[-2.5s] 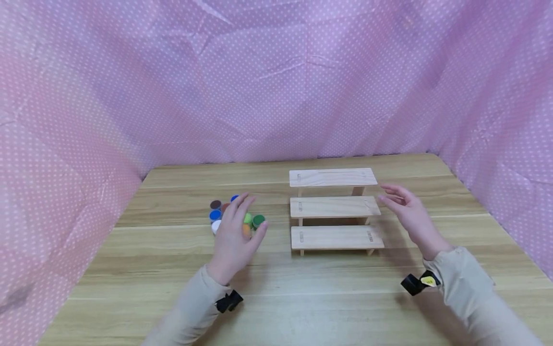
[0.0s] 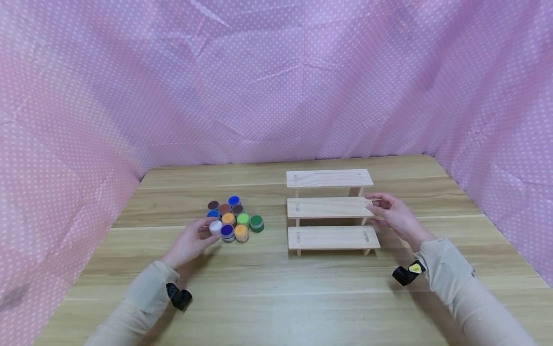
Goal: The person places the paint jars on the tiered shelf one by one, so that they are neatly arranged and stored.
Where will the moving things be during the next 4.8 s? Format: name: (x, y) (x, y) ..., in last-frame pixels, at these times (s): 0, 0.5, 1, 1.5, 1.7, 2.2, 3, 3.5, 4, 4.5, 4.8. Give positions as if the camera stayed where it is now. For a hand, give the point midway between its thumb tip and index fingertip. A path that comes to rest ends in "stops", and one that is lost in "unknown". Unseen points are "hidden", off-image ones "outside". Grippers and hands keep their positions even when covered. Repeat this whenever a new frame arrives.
white paint jar: (215, 228) (215, 228) (214, 229) (212, 234) (213, 236) (213, 238) (210, 220) (222, 207) (254, 194) (291, 184) (316, 179)
left hand: (215, 229) (214, 229) (214, 231) (212, 235) (212, 237) (211, 236) (207, 219) (220, 206) (251, 193) (290, 182) (318, 177)

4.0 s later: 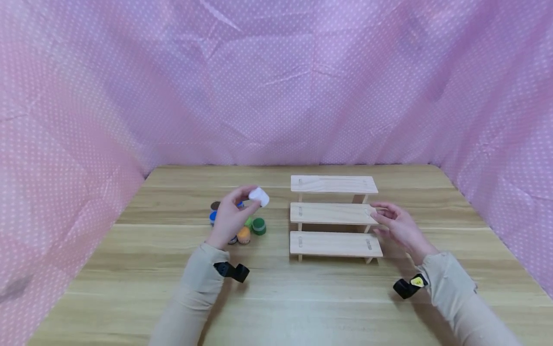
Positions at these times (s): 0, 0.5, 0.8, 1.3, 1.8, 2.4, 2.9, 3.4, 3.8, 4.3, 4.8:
white paint jar: (259, 197) (297, 189) (322, 185) (340, 183) (354, 179) stops
left hand: (256, 196) (295, 186) (323, 183) (344, 181) (357, 179) (360, 178) (359, 177) (357, 173) (345, 172) (333, 186) (311, 195)

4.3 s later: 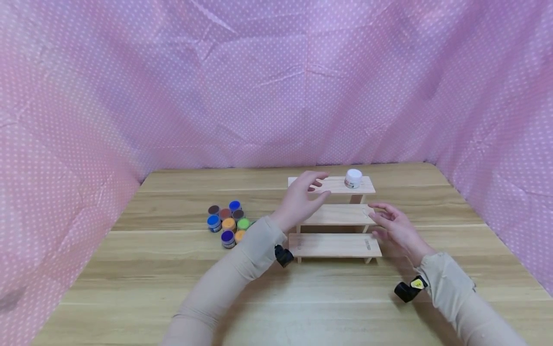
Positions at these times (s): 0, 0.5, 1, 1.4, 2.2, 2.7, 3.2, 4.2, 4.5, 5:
left hand: (329, 184) (307, 193) (286, 203) (269, 215) (246, 231) (234, 239) (227, 240) stops

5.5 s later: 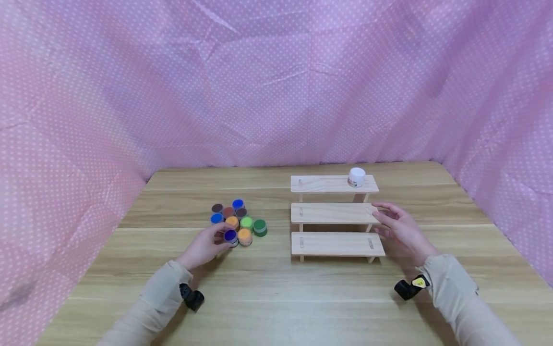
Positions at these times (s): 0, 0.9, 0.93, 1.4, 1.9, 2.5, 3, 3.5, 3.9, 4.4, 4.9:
purple paint jar: (231, 237) (228, 239) (228, 239) (223, 229) (219, 225) (222, 218) (234, 209) (252, 196) (270, 188) (301, 180) (316, 179)
left hand: (230, 239) (228, 239) (228, 239) (220, 229) (217, 225) (219, 217) (232, 207) (249, 193) (269, 185) (303, 177) (317, 179)

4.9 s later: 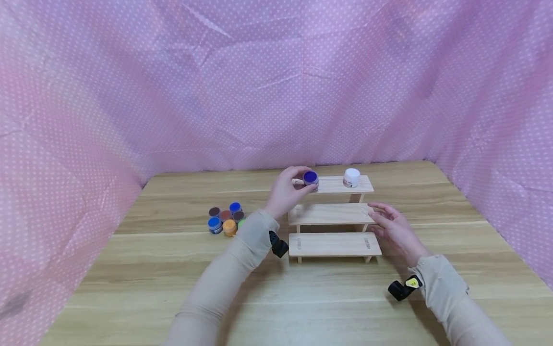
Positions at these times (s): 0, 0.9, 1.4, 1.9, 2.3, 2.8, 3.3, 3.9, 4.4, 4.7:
purple paint jar: (311, 180) (328, 177) stops
left hand: (313, 180) (332, 176) (332, 176) (332, 174) (332, 176) (330, 177) (318, 178) (308, 193) (296, 205) (282, 207)

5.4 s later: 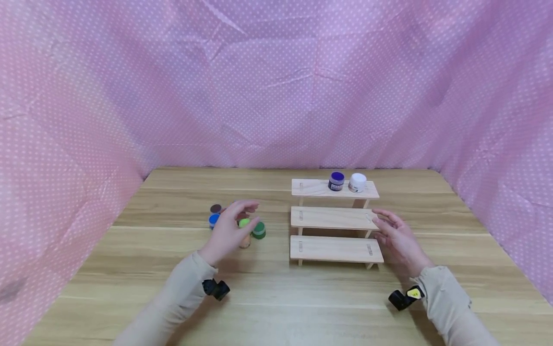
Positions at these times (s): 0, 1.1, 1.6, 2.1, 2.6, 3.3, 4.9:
left hand: (257, 214) (241, 223) (244, 228) (246, 234) (246, 237) (246, 243) (246, 248)

